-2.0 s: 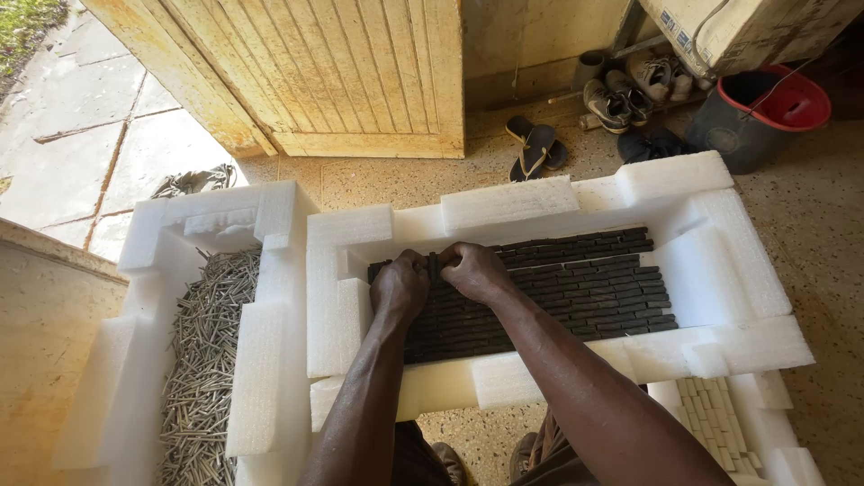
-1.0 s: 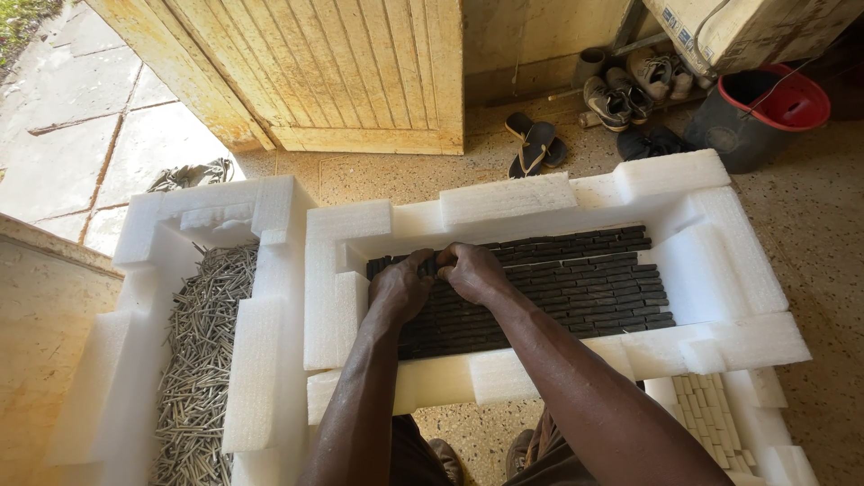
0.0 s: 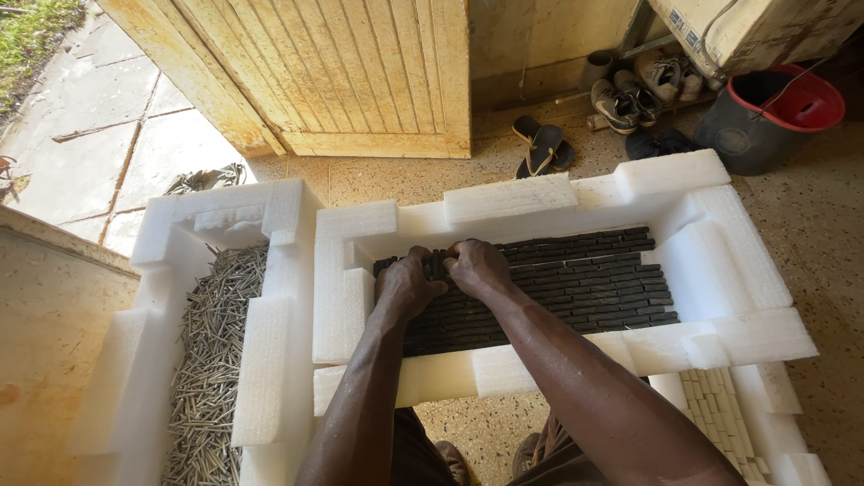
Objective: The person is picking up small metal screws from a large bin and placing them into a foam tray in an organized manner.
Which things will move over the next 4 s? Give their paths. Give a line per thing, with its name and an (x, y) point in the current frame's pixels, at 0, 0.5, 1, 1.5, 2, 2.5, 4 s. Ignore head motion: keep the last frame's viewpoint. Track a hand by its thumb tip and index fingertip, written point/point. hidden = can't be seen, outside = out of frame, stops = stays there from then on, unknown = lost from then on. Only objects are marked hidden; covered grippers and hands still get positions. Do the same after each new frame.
left hand: (440, 286)/(425, 257) (419, 271)/(419, 273) (422, 271)/(419, 261) (442, 268)/(433, 250) (430, 267)/(439, 254) (442, 277)/(444, 272) (446, 280)/(445, 274)
right hand: (451, 258)/(449, 252) (441, 262)/(447, 253) (442, 261)/(446, 256) (426, 266)/(419, 257) (454, 255)/(454, 254) (453, 250)/(464, 265) (451, 256)/(460, 250)

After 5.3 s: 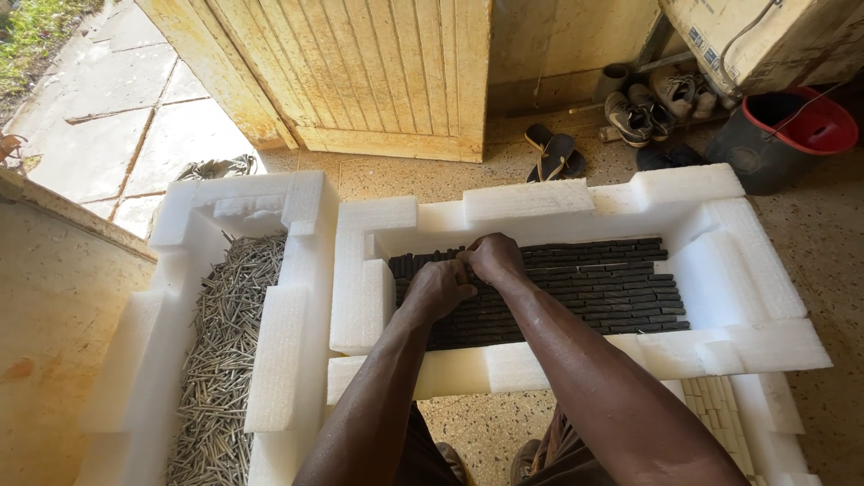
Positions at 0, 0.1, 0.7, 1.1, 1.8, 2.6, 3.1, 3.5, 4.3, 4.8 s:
right hand: (466, 254)/(470, 253) (465, 254)/(470, 254) (464, 251)/(468, 254) (465, 249)/(471, 252) (486, 278)/(485, 274) (499, 247)/(501, 255) (498, 243)/(502, 252) (494, 244)/(496, 256) (478, 284)/(479, 281) (489, 259)/(487, 255)

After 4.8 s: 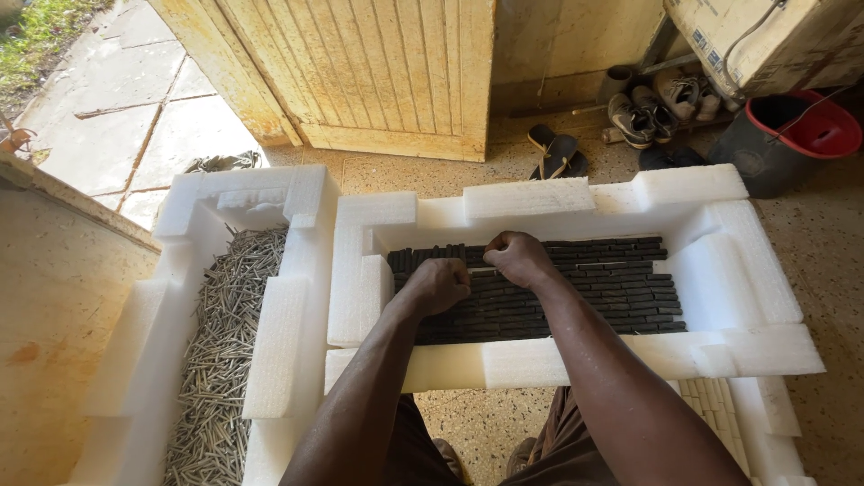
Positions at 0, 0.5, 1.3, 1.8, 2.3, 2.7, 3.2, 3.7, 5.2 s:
left hand: (466, 291)/(466, 285) (449, 270)/(447, 267) (453, 279)/(450, 276) (432, 260)/(439, 252) (371, 289)/(377, 273) (377, 289)/(386, 274) (399, 293)/(405, 289) (456, 320)/(444, 321) (456, 294)/(450, 275)
right hand: (489, 255)/(487, 252) (476, 261)/(478, 259) (470, 269)/(471, 266) (472, 259)/(472, 258) (478, 276)/(476, 274) (467, 314)/(466, 313) (468, 315)/(467, 319) (469, 317)/(461, 323) (459, 256)/(473, 259)

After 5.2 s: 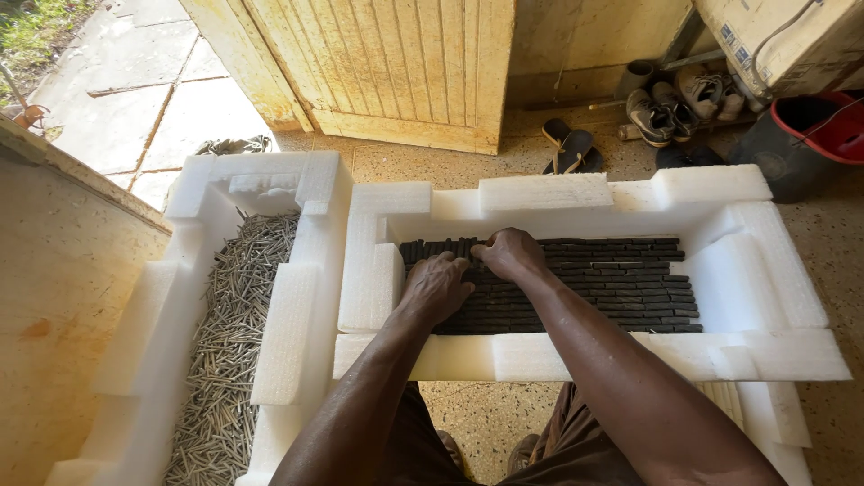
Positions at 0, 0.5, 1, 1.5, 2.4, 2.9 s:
short black cylindrical stick: (486, 244) (484, 245) (484, 243) (485, 244) (664, 231) hidden
right hand: (475, 247)/(488, 251) (475, 251)/(498, 266) (480, 249)/(497, 266) (477, 241)/(498, 262) (679, 246)/(678, 231) (676, 237)/(682, 239)

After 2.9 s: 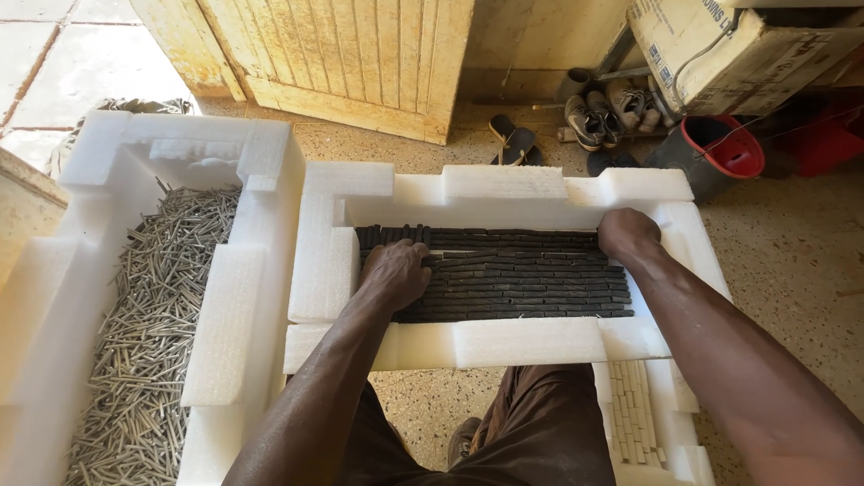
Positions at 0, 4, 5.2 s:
left hand: (425, 267)/(425, 253) (60, 371)/(61, 368) (471, 314)/(463, 302)
right hand: (617, 235)/(620, 237) (428, 299)/(434, 297) (611, 249)/(615, 243)

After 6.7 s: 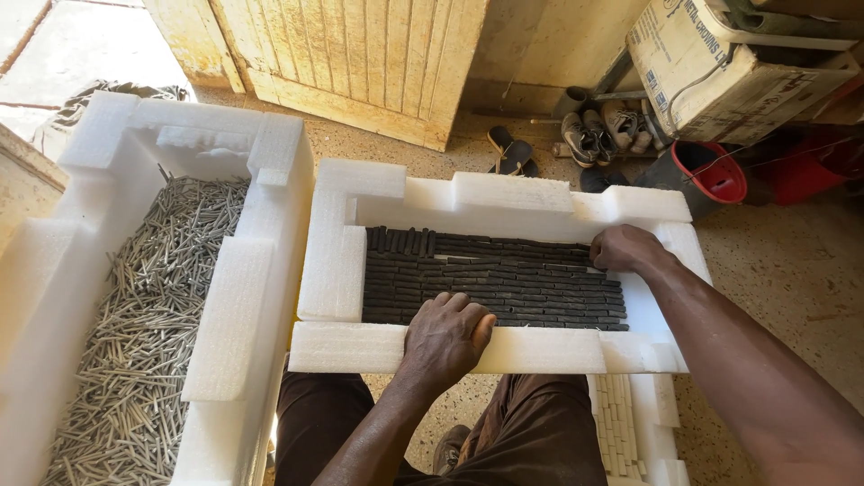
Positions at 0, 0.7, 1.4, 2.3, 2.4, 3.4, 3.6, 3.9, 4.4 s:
left hand: (490, 319)/(480, 324) (489, 317)/(478, 322) (487, 316)/(477, 322) (486, 314)/(474, 322) (486, 314)/(474, 322) (503, 358)/(498, 327) (377, 321)/(388, 281) (69, 317)/(98, 283) outside/(8, 289)
right hand: (598, 264)/(594, 260) (601, 265)/(592, 261) (595, 254)/(589, 254) (588, 252)/(581, 246) (588, 252)/(580, 246) (544, 253)/(540, 245) (538, 226)/(533, 216) (491, 213)/(486, 205) (183, 235)/(216, 207)

